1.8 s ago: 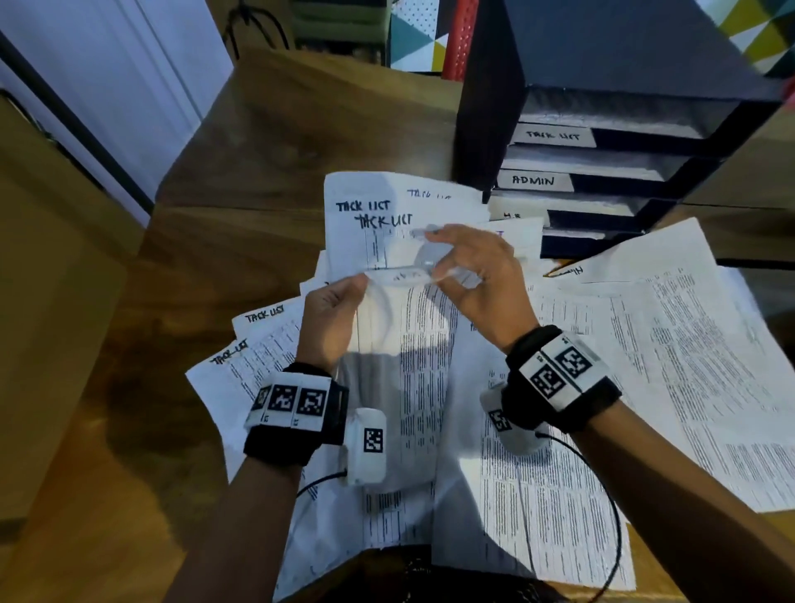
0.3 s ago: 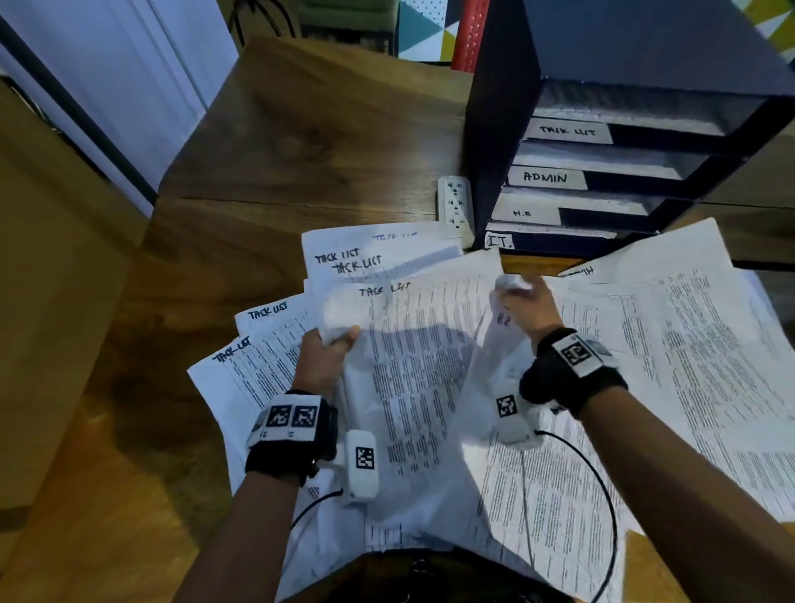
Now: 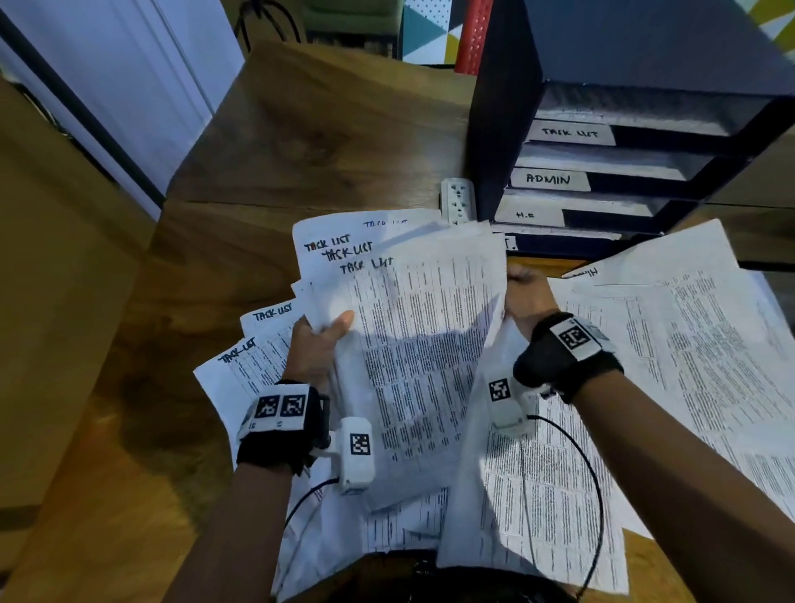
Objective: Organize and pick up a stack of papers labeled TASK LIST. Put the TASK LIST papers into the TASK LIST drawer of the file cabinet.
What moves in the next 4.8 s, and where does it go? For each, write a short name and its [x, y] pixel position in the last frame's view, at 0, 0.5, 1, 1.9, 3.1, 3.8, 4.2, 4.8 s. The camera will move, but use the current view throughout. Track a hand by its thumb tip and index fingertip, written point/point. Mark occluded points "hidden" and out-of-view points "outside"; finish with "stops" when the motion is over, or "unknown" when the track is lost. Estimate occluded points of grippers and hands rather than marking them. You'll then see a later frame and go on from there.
stack of TASK LIST papers: [407, 354] [413, 177] [443, 299] [575, 281] [635, 119] [620, 118] [629, 114] [629, 114]
stack of H.R. papers: [534, 466] [534, 466] [534, 466] [534, 466] [534, 466] [534, 466] [534, 466] [546, 433]
left hand: [353, 309]/[337, 301] [348, 173]/[326, 150] [396, 241]/[371, 205] [519, 267]/[509, 255] [584, 152]/[570, 123] [593, 161]/[565, 125] [456, 313]/[417, 298] [459, 358]/[454, 354]
right hand: [497, 289]/[477, 282] [482, 208]/[507, 177] [529, 277]/[567, 223] [679, 275]/[669, 277] [709, 145]/[718, 138] [636, 150]/[635, 135] [576, 344]/[572, 323] [629, 379]/[629, 374]

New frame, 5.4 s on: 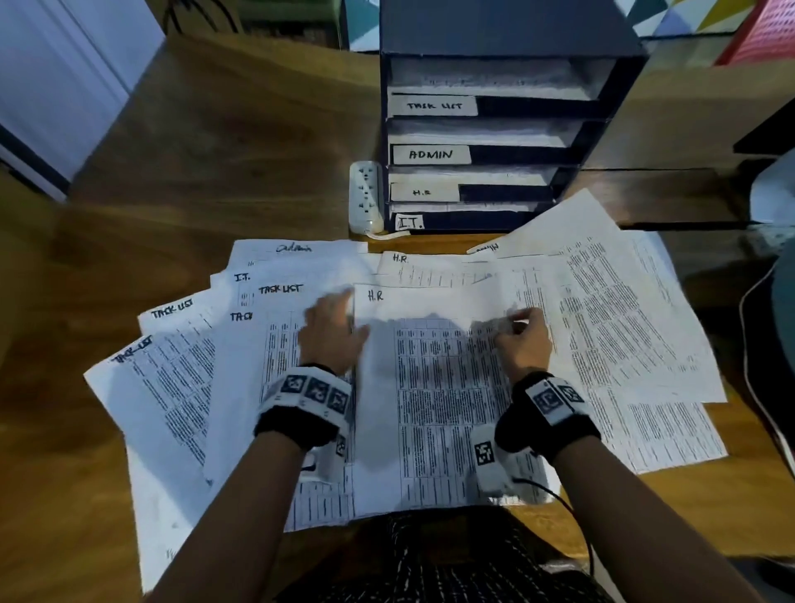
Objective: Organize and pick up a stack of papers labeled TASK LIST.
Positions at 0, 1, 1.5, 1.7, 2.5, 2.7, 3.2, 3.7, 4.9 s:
stack of TASK LIST papers: [292, 361] [269, 383] [325, 319] [329, 315] [213, 231] [286, 342] [302, 394] [305, 387] [297, 410]
stack of H.R. papers: [437, 398] [384, 434] [372, 452] [369, 454] [337, 540] stops
left hand: [365, 322]/[348, 287] [267, 366]/[224, 351] [269, 360]/[272, 365] [261, 359]/[271, 362] [92, 214]/[95, 221] [202, 319]/[210, 308] [163, 382]/[108, 376] [179, 383]/[104, 390] [177, 323]/[153, 304]
right hand: [504, 332]/[509, 312] [434, 344]/[436, 352] [399, 375]/[387, 362] [410, 381]/[397, 366] [379, 275]/[404, 268] [312, 317]/[326, 307] [334, 372]/[348, 362] [333, 370]/[366, 351] [337, 373]/[338, 370]

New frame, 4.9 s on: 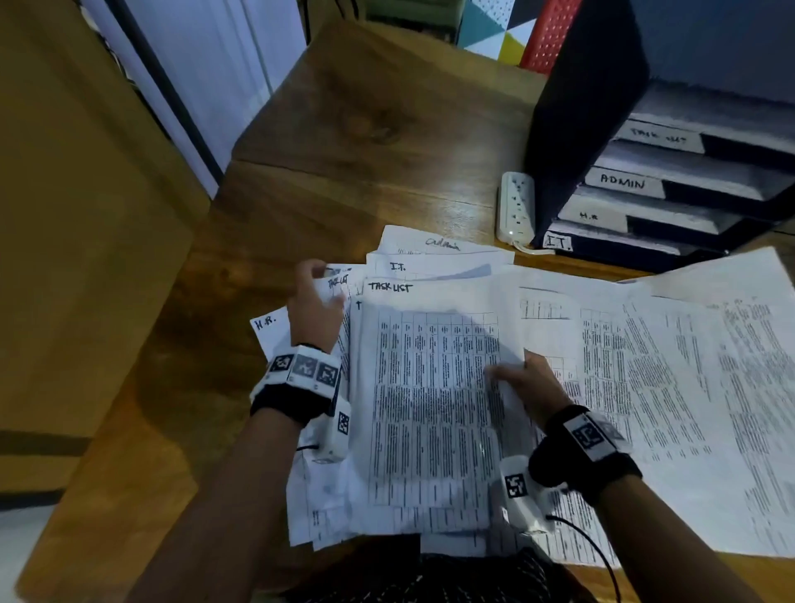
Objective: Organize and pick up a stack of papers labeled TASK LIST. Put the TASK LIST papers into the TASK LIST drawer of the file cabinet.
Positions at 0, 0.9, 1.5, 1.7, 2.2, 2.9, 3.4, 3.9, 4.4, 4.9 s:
stack of TASK LIST papers: [435, 404] [427, 242] [476, 401] [475, 395] [547, 242] [576, 319] [691, 275] [752, 196] [743, 127] [717, 126]
left hand: [339, 294]/[320, 271] [328, 178]/[307, 174] [358, 308]/[361, 324] [369, 323]/[365, 324] [436, 255]/[427, 238] [496, 274]/[492, 249] [614, 235]/[609, 241] [662, 152]/[634, 168] [653, 149]/[643, 115] [663, 147]/[621, 135]
right hand: [484, 378]/[491, 375] [505, 360]/[501, 349] [542, 382]/[552, 414] [532, 402]/[527, 389] [592, 327]/[621, 340] [610, 332]/[651, 316] [774, 289]/[788, 275] outside [794, 175]/outside [773, 144]/[773, 133]

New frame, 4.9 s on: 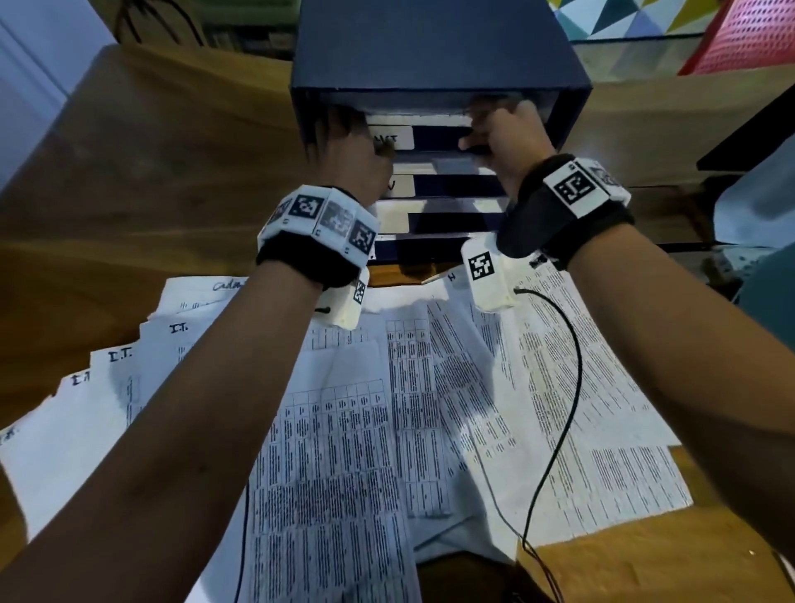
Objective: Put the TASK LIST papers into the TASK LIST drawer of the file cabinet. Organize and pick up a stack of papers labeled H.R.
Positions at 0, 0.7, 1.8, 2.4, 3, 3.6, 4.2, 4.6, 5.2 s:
stack of H.R. papers: [325, 485] [322, 464] [312, 454] [325, 443] [293, 436] [221, 353] [307, 475] [242, 344] [103, 206]
stack of I.T. papers: [174, 354] [174, 354] [193, 376] [163, 320] [310, 406] [333, 433] [338, 454] [349, 431] [355, 436]
left hand: [383, 147]/[354, 139] [233, 412]/[192, 393] [179, 401]/[142, 411] [65, 349]/[64, 339] [214, 385]/[202, 403] [196, 400]/[212, 408] [230, 418]/[239, 404] [231, 410]/[236, 401] outside
right hand: [480, 125]/[472, 114] [376, 408]/[372, 406] [348, 426]/[352, 410] [351, 431]/[366, 406] [365, 397]/[344, 403] [373, 437]/[380, 454] [348, 424]/[355, 427] [372, 427]/[373, 433] [379, 396]/[413, 372]

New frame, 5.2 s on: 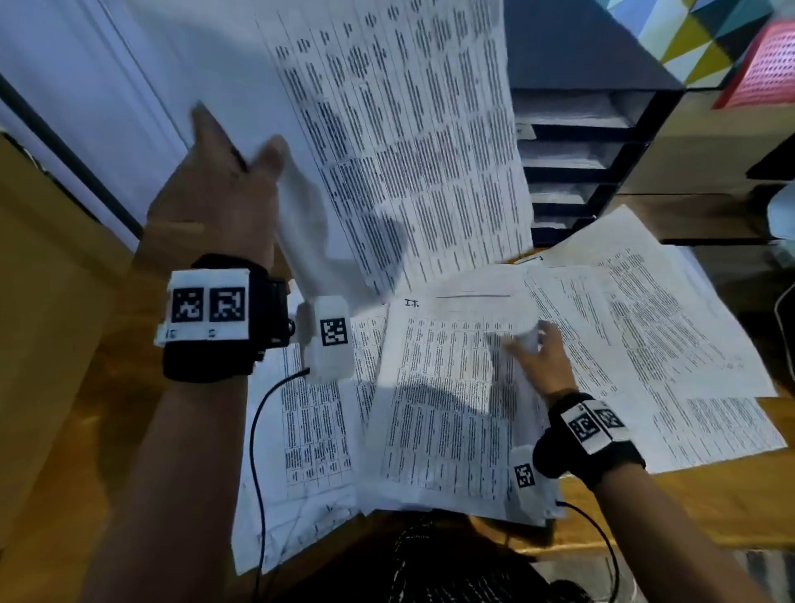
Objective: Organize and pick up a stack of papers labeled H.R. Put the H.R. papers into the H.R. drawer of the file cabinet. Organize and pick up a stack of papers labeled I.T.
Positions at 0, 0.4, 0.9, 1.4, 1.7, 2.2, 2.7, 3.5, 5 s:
stack of H.R. papers: [385, 143] [516, 251] [528, 266] [549, 319] [544, 269] [530, 213] [512, 193] [519, 193] [519, 193]
stack of I.T. papers: [453, 398] [450, 448] [450, 448] [450, 448] [450, 448] [450, 448] [450, 448] [441, 429] [435, 410]
left hand: [284, 123]/[221, 102] [437, 254]/[431, 238] [474, 255]/[464, 250] [481, 308]/[491, 303] [481, 253]/[488, 247] [492, 215]/[482, 218] [473, 208]/[481, 187] [404, 337]/[385, 332] [362, 367]/[369, 348]
right hand: [507, 334]/[528, 321] [572, 265]/[600, 228] [590, 271]/[600, 265] [601, 311]/[610, 299] [603, 272]/[604, 261] [589, 231]/[585, 225] [560, 201]/[553, 190] [498, 371]/[499, 363] [465, 333]/[464, 293]

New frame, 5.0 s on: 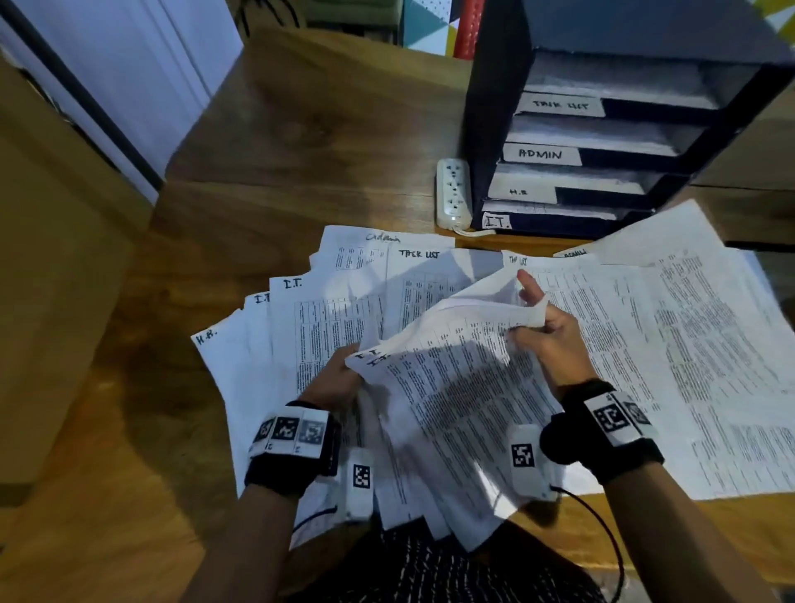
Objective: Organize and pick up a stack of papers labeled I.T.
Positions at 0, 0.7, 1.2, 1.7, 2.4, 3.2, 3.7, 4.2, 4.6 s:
stack of I.T. papers: [453, 404] [423, 426] [417, 416] [374, 249] [404, 398] [415, 412] [416, 431] [421, 434] [408, 431]
left hand: [383, 360]/[392, 338] [307, 324]/[288, 317] [248, 262]/[233, 250] [203, 178]/[192, 175] [298, 299]/[321, 323] [318, 302]/[316, 299] [326, 320]/[335, 322] [307, 277]/[365, 291] [330, 314]/[290, 307]
right hand: [499, 334]/[501, 289] [454, 347]/[442, 337] [444, 332]/[442, 322] [478, 346]/[474, 329] [477, 321]/[480, 333] [493, 334]/[496, 339] [470, 345]/[463, 326] [478, 341]/[478, 325] [450, 352]/[448, 350]

